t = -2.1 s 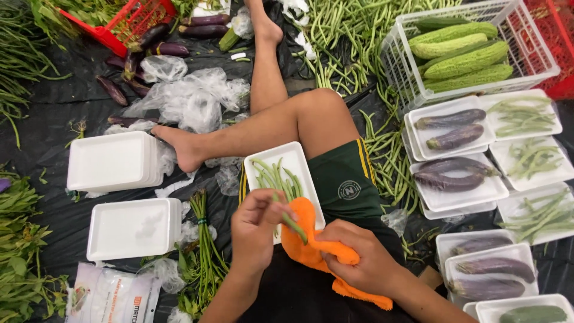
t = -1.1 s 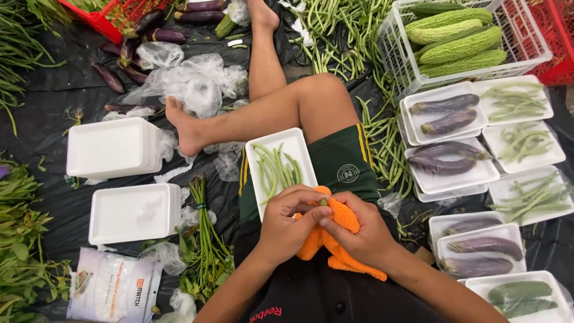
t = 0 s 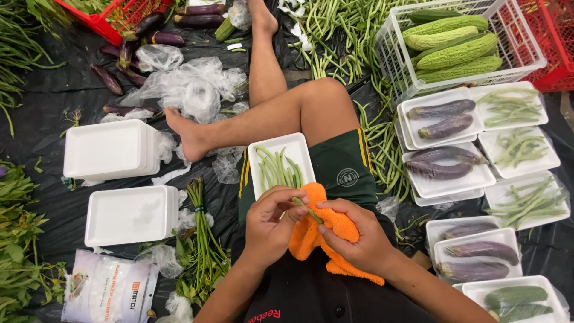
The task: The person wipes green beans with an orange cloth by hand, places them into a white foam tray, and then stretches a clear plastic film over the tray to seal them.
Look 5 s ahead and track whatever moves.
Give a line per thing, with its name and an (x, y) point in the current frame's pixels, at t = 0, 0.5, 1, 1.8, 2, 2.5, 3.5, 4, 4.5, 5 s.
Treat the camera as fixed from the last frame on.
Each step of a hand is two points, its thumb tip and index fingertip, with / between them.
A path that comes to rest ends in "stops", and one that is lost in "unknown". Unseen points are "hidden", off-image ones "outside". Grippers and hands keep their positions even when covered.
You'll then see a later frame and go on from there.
orange cloth: (330, 231) (335, 225) (339, 228) (333, 229) (333, 229) (326, 194) (342, 207) (331, 234) stops
green bean: (307, 210) (276, 195) (319, 212) (299, 205) (269, 193) (317, 192) (294, 218) (298, 216) (287, 212) (286, 220)
left hand: (304, 210)/(304, 196) (261, 187)/(254, 168) (321, 215)/(321, 204) (306, 211)/(302, 199) (270, 194)/(267, 184) (319, 206)/(313, 193) (292, 228)/(285, 217) (305, 222)/(305, 215) (293, 217)/(285, 210) (301, 220)/(299, 213)
right hand: (324, 232)/(320, 208) (333, 219)/(334, 193) (322, 232)/(315, 194) (322, 229)/(321, 207) (325, 227)/(323, 208) (337, 215)/(336, 173) (357, 198)/(340, 190) (320, 232)/(310, 195) (318, 235)/(309, 203) (317, 231)/(312, 203)

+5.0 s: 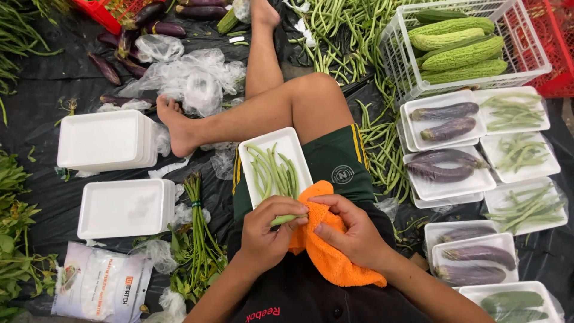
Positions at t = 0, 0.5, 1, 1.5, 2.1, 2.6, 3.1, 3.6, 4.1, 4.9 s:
orange cloth: (330, 238) (327, 232) (340, 227) (343, 222) (327, 229) (345, 229) (439, 213) (418, 237) (403, 198) (416, 226)
green bean: (287, 219) (250, 194) (254, 192) (281, 204) (291, 207) (230, 174) (270, 178) hidden hidden hidden
left hand: (303, 220)/(302, 212) (252, 197)/(248, 183) (248, 191)/(264, 180) (281, 202)/(287, 202) (304, 215)/(305, 209) (240, 180)/(239, 163) (280, 176)/(271, 159) (272, 178)/(269, 173) (254, 180)/(254, 175) (257, 179)/(258, 173)
right hand: (318, 231)/(313, 203) (332, 227)/(324, 200) (356, 226)/(346, 198) (362, 215)/(366, 185) (321, 235)/(317, 195) (364, 219)/(350, 194) (445, 172)/(420, 167) (396, 201)/(398, 208) (396, 169)/(402, 167) (417, 195)/(418, 191)

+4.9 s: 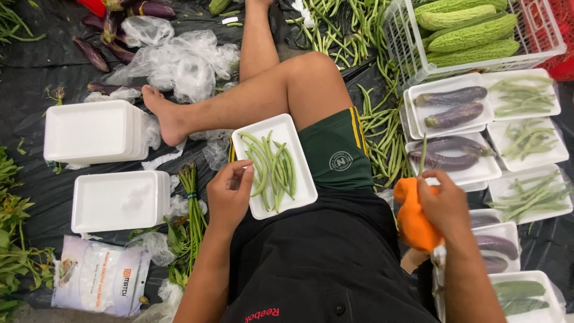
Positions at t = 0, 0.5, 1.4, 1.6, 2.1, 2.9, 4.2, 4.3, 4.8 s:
orange cloth: (416, 215) (357, 242) (398, 211) (354, 203) (333, 218) (331, 217) (332, 206) (329, 220) (338, 218)
green bean: (422, 158) (323, 186) (283, 199) (311, 201) (303, 192) (260, 186) (311, 184) (334, 196) (320, 209)
left hand: (252, 169)/(253, 163) (329, 220)/(329, 208) (280, 187)/(279, 177) (320, 211)/(318, 206) (317, 203)/(310, 194) (248, 183)/(250, 174) (299, 200)/(301, 191) (315, 211)/(315, 204) (305, 217)/(309, 210)
right hand: (417, 184)/(419, 180) (341, 211)/(340, 204) (424, 180)/(411, 176) (379, 197)/(378, 177) (325, 223)/(327, 214) (333, 222)/(331, 213) (341, 205)/(341, 185) (326, 217)/(326, 192) (345, 198)/(343, 186)

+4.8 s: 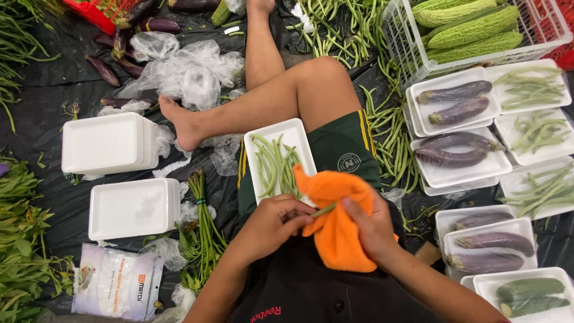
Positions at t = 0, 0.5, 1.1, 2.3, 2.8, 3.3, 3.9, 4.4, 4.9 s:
orange cloth: (341, 219) (336, 206) (336, 221) (333, 236) (329, 236) (421, 225) (400, 205) (403, 214) (409, 217)
green bean: (323, 211) (307, 202) (329, 212) (318, 197) (277, 193) (273, 160) hidden hidden hidden
left hand: (308, 219)/(312, 212) (303, 210)/(304, 203) (317, 227)/(320, 223) (321, 198)/(322, 194) (245, 173)/(254, 175) (283, 151)/(279, 152) (269, 163)/(265, 165) (241, 168)/(243, 169) (242, 169)/(246, 172)
right hand: (347, 199)/(345, 188) (347, 200)/(342, 187) (340, 208)/(335, 197) (315, 214)/(312, 218) (309, 223)/(310, 217) (415, 178)/(392, 200) (388, 176)/(399, 171) (394, 183)/(401, 185) (396, 185)/(404, 192)

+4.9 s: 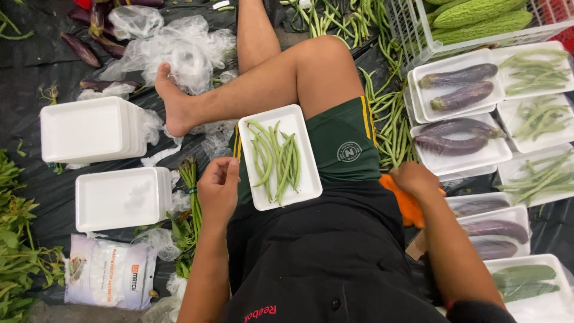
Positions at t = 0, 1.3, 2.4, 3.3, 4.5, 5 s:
orange cloth: (407, 203) (372, 185) (325, 217) (325, 216) (327, 207) (345, 202)
green bean: hidden (292, 174) (284, 182) (300, 187) (303, 192) (307, 187)
left hand: (234, 160)/(239, 163) (287, 170)/(286, 164) (297, 186)/(293, 185) (310, 195)/(307, 186) (295, 179)/(302, 184) (296, 201)/(294, 199)
right hand: (395, 170)/(402, 178) (431, 147)/(395, 146) (315, 201)/(309, 183) (319, 197)/(312, 188) (340, 184)/(320, 187) (370, 172)/(358, 167)

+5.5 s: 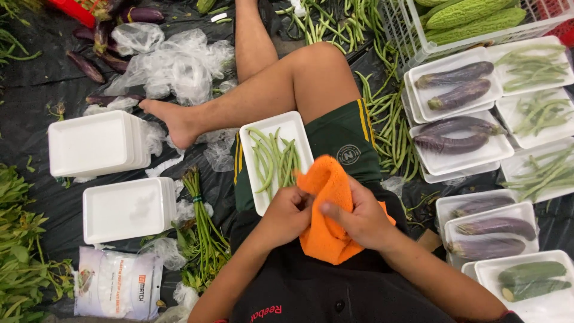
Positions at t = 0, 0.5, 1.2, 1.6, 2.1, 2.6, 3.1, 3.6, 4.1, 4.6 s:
orange cloth: (330, 212) (361, 189) (424, 213) (403, 207) (410, 214) (373, 207) (353, 189) (344, 201) (358, 185) (432, 159)
green bean: (303, 194) (303, 198) (272, 171) hidden hidden hidden hidden hidden hidden hidden
green bean: hidden hidden hidden hidden (397, 150) (314, 156) (318, 149) (335, 157) (326, 160) (319, 163)
left hand: (314, 200)/(319, 200) (294, 202)/(295, 203) (274, 176)/(267, 172) (263, 175)/(258, 171) (258, 172)/(255, 168) (324, 188)/(327, 181) (314, 183)/(327, 188) (326, 189)/(332, 184) (338, 200)/(332, 200) (300, 201)/(301, 200)
right hand: (328, 207)/(327, 183) (365, 172)/(374, 174) (421, 173)/(421, 171) (391, 163)/(402, 165) (401, 168)/(401, 171) (338, 192)/(336, 190) (401, 181)/(373, 166) (342, 199)/(330, 192) (395, 155)/(355, 158) (511, 132)/(485, 122)

